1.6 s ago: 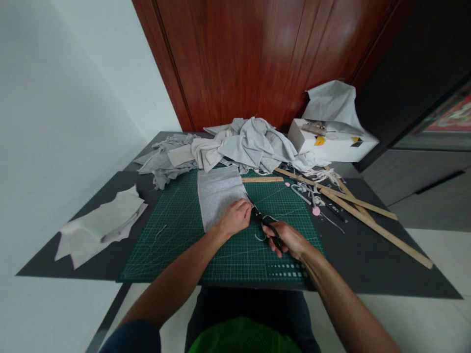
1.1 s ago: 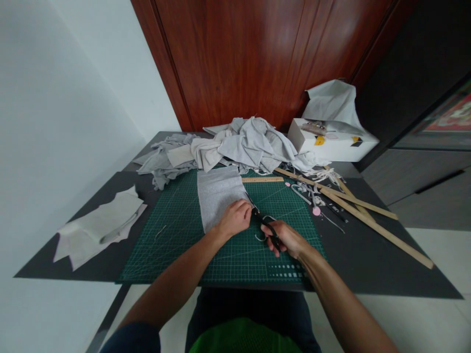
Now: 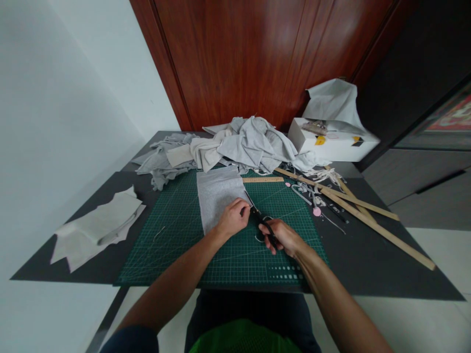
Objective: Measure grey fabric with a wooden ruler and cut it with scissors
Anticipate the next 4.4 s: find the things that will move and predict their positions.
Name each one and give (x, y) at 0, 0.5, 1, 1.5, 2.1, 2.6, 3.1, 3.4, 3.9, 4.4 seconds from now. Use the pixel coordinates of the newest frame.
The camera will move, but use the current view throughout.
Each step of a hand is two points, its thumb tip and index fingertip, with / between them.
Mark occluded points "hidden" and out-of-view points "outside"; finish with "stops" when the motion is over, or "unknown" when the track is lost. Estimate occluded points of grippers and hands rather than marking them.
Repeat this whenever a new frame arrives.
left hand: (247, 207)/(250, 211) (242, 200)/(244, 205) (241, 199)/(243, 204) (241, 199)/(242, 203) (242, 200)/(243, 204) (243, 201)/(247, 202) (248, 210)/(241, 193) (248, 211)/(242, 193) stops
right hand: (258, 225)/(264, 235) (255, 222)/(262, 234) (255, 224)/(262, 234) (256, 222)/(261, 233) (255, 224)/(261, 231) (250, 227)/(260, 234) (250, 225)/(260, 231) (252, 222)/(258, 232) stops

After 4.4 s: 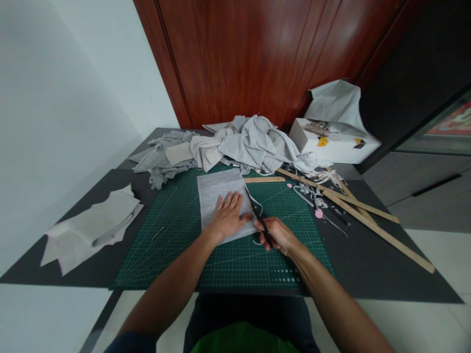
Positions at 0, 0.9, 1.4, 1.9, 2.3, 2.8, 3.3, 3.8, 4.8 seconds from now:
rectangular grey fabric piece: (224, 204) (225, 204) (225, 205) (225, 207) (226, 209) (226, 212) hidden hidden (229, 221)

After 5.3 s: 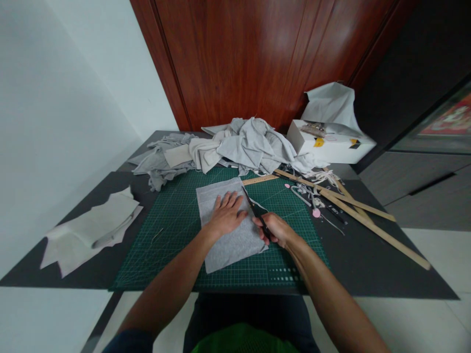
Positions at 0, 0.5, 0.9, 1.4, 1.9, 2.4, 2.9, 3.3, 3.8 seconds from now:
black scissors: (257, 213) (256, 212) (256, 211) (256, 211) (255, 210) (255, 210) (258, 211) (267, 204) (279, 198)
left hand: (245, 212)/(242, 198) (245, 212)/(242, 198) (246, 214)/(243, 199) (246, 214)/(243, 199) (246, 214)/(243, 199) (246, 214)/(243, 199) (246, 214)/(243, 199) (246, 214)/(245, 198) (242, 221)/(254, 206)
right hand: (253, 219)/(259, 230) (252, 219)/(258, 231) (251, 216)/(257, 228) (251, 216)/(257, 228) (250, 215)/(256, 226) (250, 216)/(256, 229) (255, 219)/(260, 229) (263, 221)/(271, 225) (282, 212)/(286, 209)

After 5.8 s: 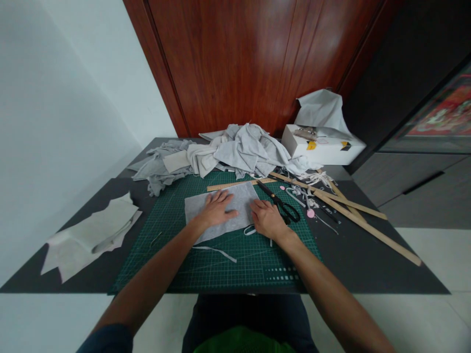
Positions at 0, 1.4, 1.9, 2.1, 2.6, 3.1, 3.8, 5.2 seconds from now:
black scissors: (277, 201) (277, 203) (278, 207) (278, 210) (271, 215) (267, 230) (267, 227) (266, 226)
left hand: (236, 213)/(234, 196) (244, 214)/(243, 197) (251, 218)/(252, 219) (253, 221)/(253, 218) (244, 208)/(244, 214) (246, 206)/(247, 211) (248, 205)/(248, 213) (247, 208)/(246, 215)
right hand: (253, 215)/(250, 210) (284, 218)/(286, 211) (286, 219)/(284, 223) (281, 222)/(281, 223) (272, 219)/(273, 230) (275, 232)/(271, 252) (271, 224)/(269, 244) (267, 229)/(271, 245)

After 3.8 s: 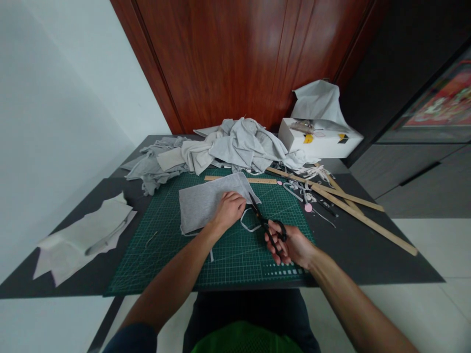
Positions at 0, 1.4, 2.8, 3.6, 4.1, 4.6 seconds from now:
right hand: (267, 220)/(266, 239) (263, 225)/(268, 241) (262, 228)/(268, 242) (260, 227)/(266, 240) (260, 225)/(266, 238) (259, 221)/(265, 235)

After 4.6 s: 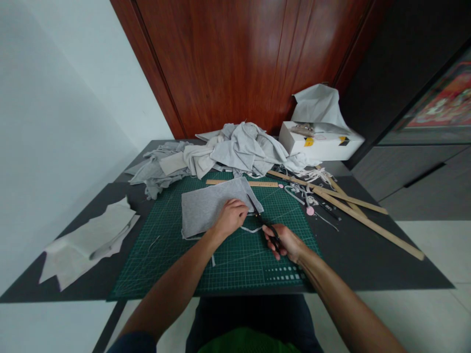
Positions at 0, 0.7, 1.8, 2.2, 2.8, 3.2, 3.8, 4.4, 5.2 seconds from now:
black scissors: (263, 223) (262, 220) (259, 216) (258, 215) stops
left hand: (245, 210)/(246, 218) (246, 210)/(247, 218) (247, 211)/(247, 219) (248, 211)/(247, 220) (249, 215)/(248, 223) (249, 215)/(248, 224) (250, 217)/(248, 226) (250, 219)/(249, 228) (251, 219)/(252, 228)
right hand: (261, 225)/(267, 239) (259, 226)/(266, 238) (256, 220)/(262, 232) (256, 218)/(260, 231) (255, 217)/(259, 230) (255, 219)/(260, 231) (255, 218)/(261, 230) (255, 219)/(260, 231) (255, 215)/(258, 227)

